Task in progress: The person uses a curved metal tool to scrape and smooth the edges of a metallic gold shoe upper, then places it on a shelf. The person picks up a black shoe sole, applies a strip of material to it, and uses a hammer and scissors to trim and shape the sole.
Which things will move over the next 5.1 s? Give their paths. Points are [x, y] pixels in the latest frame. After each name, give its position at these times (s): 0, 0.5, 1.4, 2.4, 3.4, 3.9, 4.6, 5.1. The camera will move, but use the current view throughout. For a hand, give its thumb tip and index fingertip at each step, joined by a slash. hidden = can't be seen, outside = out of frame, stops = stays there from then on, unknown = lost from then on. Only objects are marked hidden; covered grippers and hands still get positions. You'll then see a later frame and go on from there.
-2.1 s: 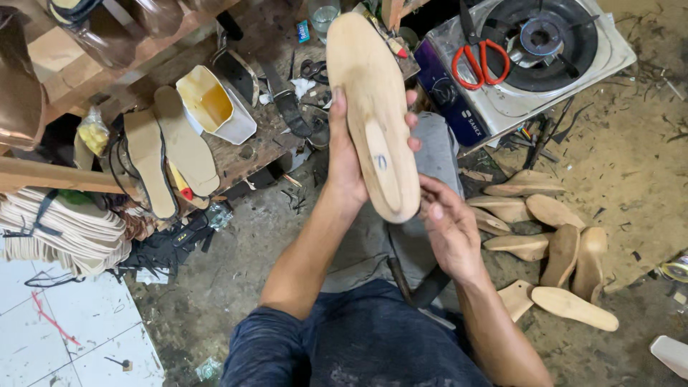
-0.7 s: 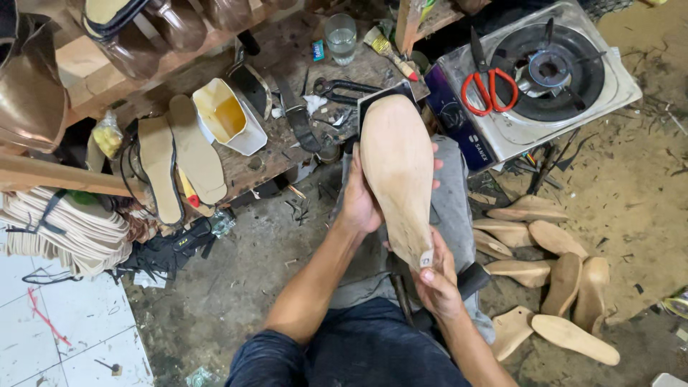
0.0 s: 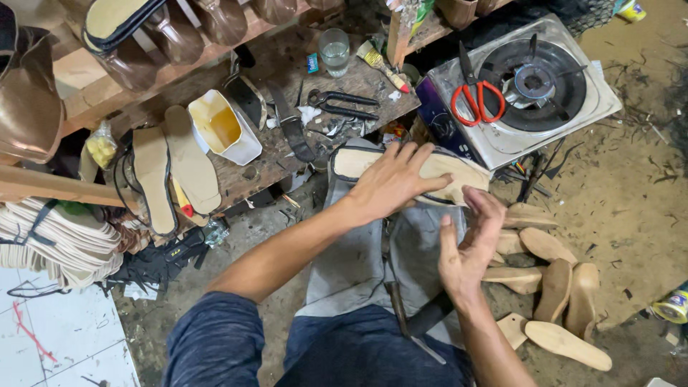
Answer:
wooden shoe last with black-edged insole: [414, 174] [407, 175] [386, 174] [394, 172] [421, 185] [420, 184] [419, 184] [417, 179]
cobbler's hammer with black handle: [425, 318] [425, 318] [425, 318] [425, 318] [448, 286] [459, 216] [477, 214] [450, 210]
left hand: [417, 198]/[454, 175] [406, 167]/[412, 158] [385, 184]/[381, 175] [394, 183]/[392, 172] [413, 186]/[413, 177] [411, 188]/[413, 180] [418, 190]/[399, 151] [417, 188]/[400, 150]
right hand: [450, 218]/[470, 196] [419, 216]/[402, 184] [366, 104]/[361, 104] [402, 171]/[403, 160] [473, 309]/[472, 282] [441, 234]/[447, 217] [449, 229]/[450, 231] [428, 235]/[431, 234]

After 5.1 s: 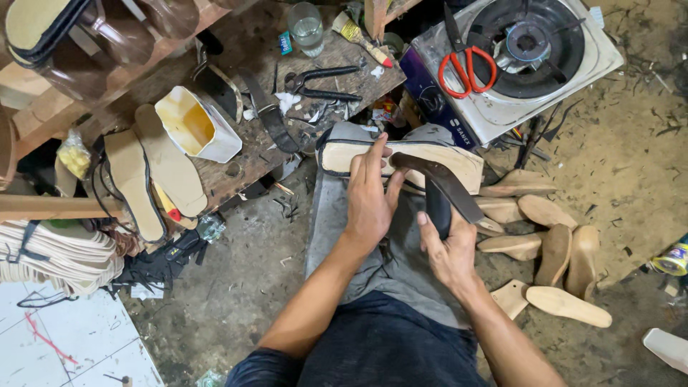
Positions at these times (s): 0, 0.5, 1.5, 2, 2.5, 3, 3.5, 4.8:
wooden shoe last with black-edged insole: [404, 163] [404, 162] [372, 127] [402, 156] [381, 195] [378, 207] [367, 213] [339, 195]
cobbler's hammer with black handle: [439, 198] [450, 213] [429, 311] stops
left hand: [405, 172]/[384, 134] [404, 180]/[388, 130] [344, 122]/[391, 114] [393, 198]/[403, 157] [370, 187]/[356, 142] [371, 192]/[361, 163] [334, 171]/[338, 153] [319, 147]/[322, 139]
right hand: [421, 219]/[424, 217] [432, 232]/[436, 226] [420, 226]/[416, 222] [384, 236]/[412, 187] [378, 254]/[405, 220] [374, 256]/[410, 232] [375, 268]/[398, 245] [429, 207]/[411, 177]

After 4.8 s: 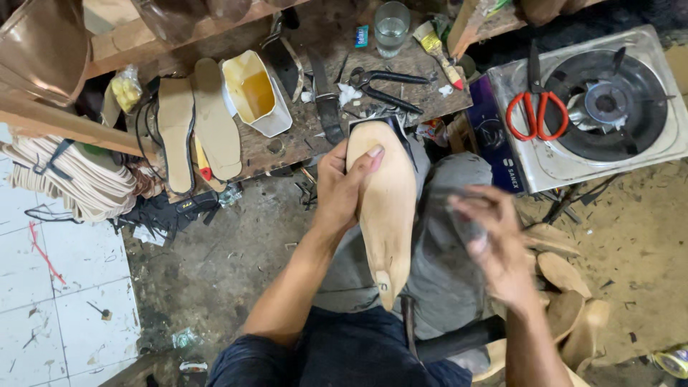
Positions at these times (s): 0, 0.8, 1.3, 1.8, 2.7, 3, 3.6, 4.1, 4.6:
wooden shoe last with black-edged insole: [384, 206] [377, 222] [376, 232] [386, 266] [372, 286] [382, 283] [384, 286] [371, 283] [381, 283]
red-handled scissors: [535, 101] [533, 100] [468, 226] [435, 281] [444, 269] [441, 269] [445, 272] [456, 269] [453, 268]
left hand: [379, 153]/[382, 146] [371, 173]/[378, 168] [373, 181]/[377, 176] [397, 210]/[405, 199] [394, 226]/[410, 220] [398, 233]/[409, 222] [402, 239]/[411, 224] [380, 231]/[397, 221] [413, 272]/[419, 245]
right hand: [473, 245]/[459, 208] [530, 123]/[538, 106] [452, 241]/[466, 234] [418, 281]/[436, 266] [426, 290]/[425, 278] [422, 288]/[423, 273] [428, 284]/[433, 277] [431, 272]/[435, 270] [446, 285]/[462, 255]

